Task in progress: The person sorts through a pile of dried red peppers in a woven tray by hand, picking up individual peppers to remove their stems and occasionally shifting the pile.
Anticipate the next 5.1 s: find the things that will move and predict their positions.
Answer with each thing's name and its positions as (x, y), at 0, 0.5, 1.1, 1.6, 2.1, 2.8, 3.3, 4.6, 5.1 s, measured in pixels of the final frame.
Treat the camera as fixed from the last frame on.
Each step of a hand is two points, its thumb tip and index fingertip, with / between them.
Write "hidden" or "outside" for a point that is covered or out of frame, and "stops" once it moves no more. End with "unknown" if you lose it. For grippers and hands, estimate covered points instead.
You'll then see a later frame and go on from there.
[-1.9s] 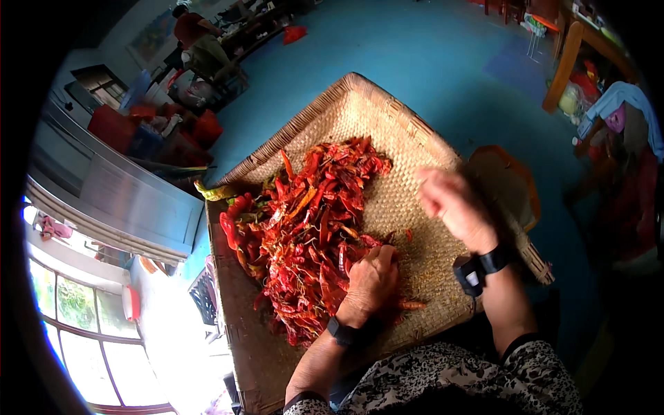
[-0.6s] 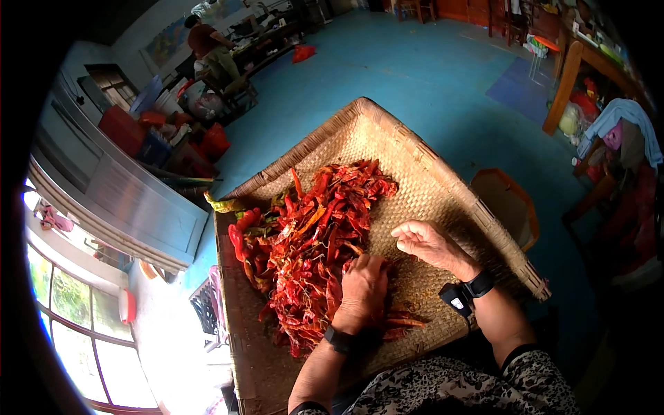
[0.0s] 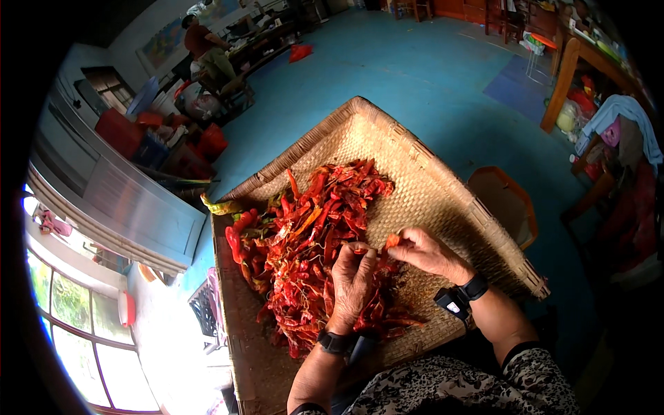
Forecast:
orange-red pepper with long stem: (392, 242) (433, 200) hidden hidden hidden hidden hidden hidden hidden
small red dried pepper: hidden hidden hidden (385, 241) (384, 250) (467, 168) hidden hidden hidden
left hand: (374, 250)/(374, 246) (371, 258)/(372, 238) (359, 246)/(357, 239) (382, 246)/(381, 238) (387, 254)/(380, 243) (387, 269)/(379, 246) (377, 265)/(374, 256) (376, 252)/(373, 247) (385, 253)/(381, 247)
right hand: (387, 249)/(391, 249) (437, 194)/(430, 195) (421, 208)/(410, 209) (393, 245)/(391, 234) (390, 248)/(391, 244) (481, 168)/(467, 167) (464, 178)/(450, 179) (394, 242)/(391, 243) (390, 252)/(386, 244)

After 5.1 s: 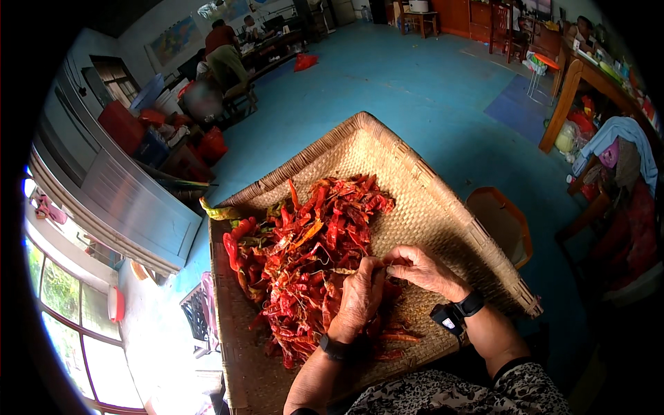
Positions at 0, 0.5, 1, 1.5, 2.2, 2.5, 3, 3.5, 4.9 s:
slim orange dried pepper: hidden hidden (381, 269) (420, 213) hidden hidden hidden hidden hidden
pepper scrap with pale stem: hidden hidden hidden hidden hidden (385, 266) (498, 187) hidden hidden
left hand: (383, 268)/(379, 263) (386, 270)/(383, 263) (382, 269)/(381, 267) (376, 269)/(375, 259) (378, 270)/(379, 264) (387, 272)/(379, 263) (388, 297)/(388, 271) (375, 276)/(371, 271) (380, 280)/(375, 277)
right hand: (388, 268)/(384, 260) (392, 257)/(394, 259) (388, 269)/(388, 269) (444, 210)/(441, 209) (376, 267)/(376, 261) (386, 269)/(390, 267) (493, 187)/(480, 189) (383, 273)/(381, 260) (385, 264)/(386, 265)

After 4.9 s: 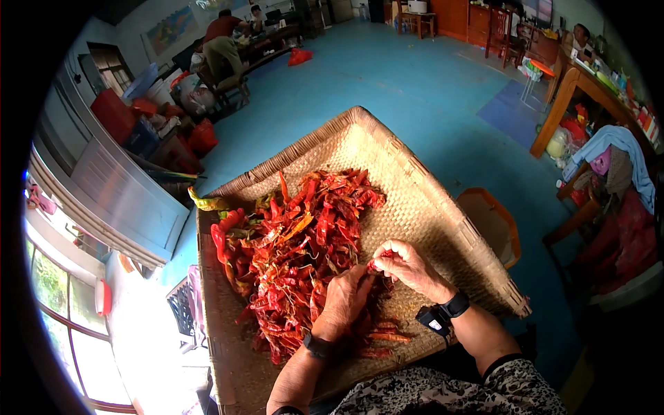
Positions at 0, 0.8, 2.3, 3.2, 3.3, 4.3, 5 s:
pile of dried red peppers: (298, 259) (298, 259) (298, 259) (298, 259) (298, 259) (310, 257) (318, 281)
left hand: (371, 275)/(366, 272) (372, 275)/(367, 271) (368, 288)/(371, 272) (369, 273)/(366, 267) (361, 265)/(355, 259) (360, 197)/(351, 186) (352, 284)/(360, 271)
right hand: (377, 259)/(377, 260) (378, 256)/(379, 258) (407, 229)/(400, 232) (374, 274)/(377, 272) (373, 268)/(377, 270) (503, 194)/(486, 183) (394, 237)/(393, 228)

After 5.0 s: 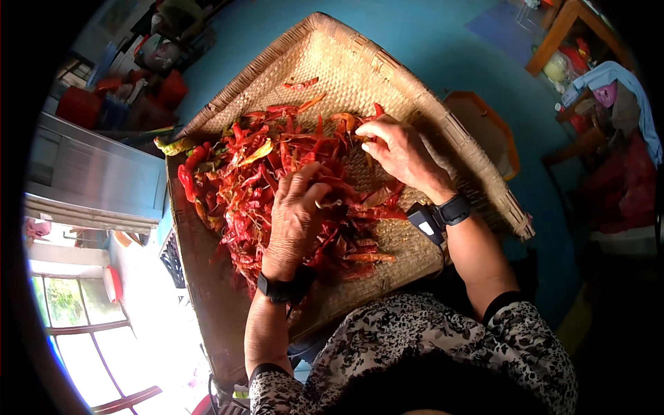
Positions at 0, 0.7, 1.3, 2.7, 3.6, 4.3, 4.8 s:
pile of dried red peppers: (285, 202) (275, 193) stops
left hand: (323, 201)/(329, 185) (307, 192)/(307, 175) (339, 181)/(337, 177) (344, 175)/(342, 174) (365, 151)/(377, 133) (326, 171)/(328, 165) (337, 171)/(334, 156)
right hand: (366, 142)/(362, 132) (373, 149)/(368, 149) (440, 85)/(439, 80) (351, 180)/(351, 167) (461, 83)/(445, 80) (355, 176)/(341, 158) (357, 179)/(348, 164)

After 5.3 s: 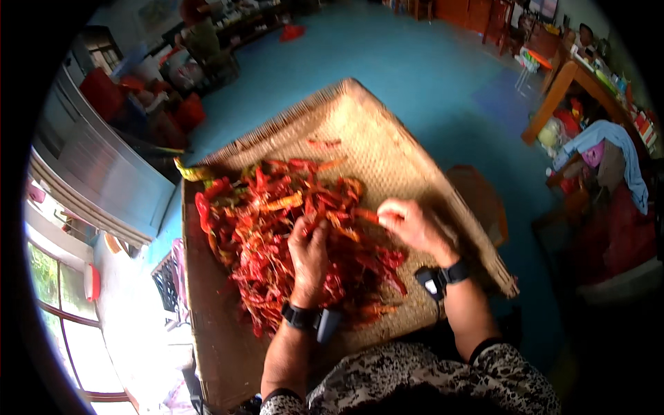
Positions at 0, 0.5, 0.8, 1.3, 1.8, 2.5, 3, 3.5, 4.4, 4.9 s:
red-orange dried pepper: (367, 216) (476, 165) hidden hidden hidden hidden hidden hidden hidden hidden
curved red dried pepper: hidden (324, 228) (328, 226) (337, 228) (336, 218) (472, 151) hidden hidden hidden hidden
long red dried pepper: hidden hidden hidden hidden hidden hidden (379, 208) (401, 194) hidden hidden
short red pepper piece: hidden hidden hidden hidden hidden hidden hidden hidden (369, 210) (489, 167)
left hand: (323, 218)/(326, 215) (337, 224)/(338, 219) (341, 223)/(343, 220) (345, 229)/(348, 224) (351, 222)/(352, 218) (386, 218)/(384, 213) (379, 207)/(377, 199) (359, 192)/(363, 191) (373, 222)/(368, 202) (359, 192)/(351, 177)
right hand: (381, 217)/(383, 218) (465, 161)/(455, 151) (475, 160)/(454, 150) (358, 240)/(365, 233) (411, 176)/(400, 169) (474, 163)/(458, 159) (384, 217)/(381, 207) (398, 194)/(400, 204) (376, 215)/(376, 207) (479, 160)/(463, 152)

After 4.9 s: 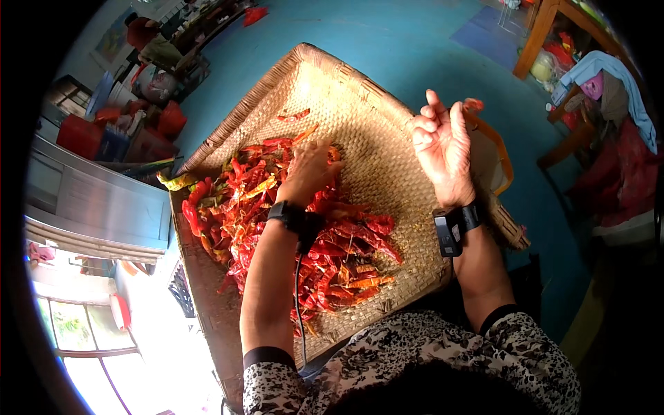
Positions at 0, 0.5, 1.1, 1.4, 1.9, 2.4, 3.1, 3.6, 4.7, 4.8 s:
red dried pepper: hidden hidden (315, 196) (328, 176) (397, 109) hidden hidden hidden hidden hidden
left hand: (338, 158)/(327, 145) (348, 197)/(352, 191) (322, 205)/(317, 192) (327, 182)/(326, 173) (338, 174)/(324, 151) (347, 180)/(345, 180) (320, 199)/(315, 191) (357, 223)/(349, 202) (326, 206)/(322, 196) (323, 206)/(319, 195)
right hand: (458, 98)/(437, 92) (362, 163)/(354, 152) (360, 179)/(362, 179) (388, 140)/(383, 126) (398, 126)/(385, 130) (377, 145)/(367, 138) (358, 187)/(355, 182) (428, 107)/(406, 103) (342, 199)/(347, 191) (344, 183)/(346, 183)

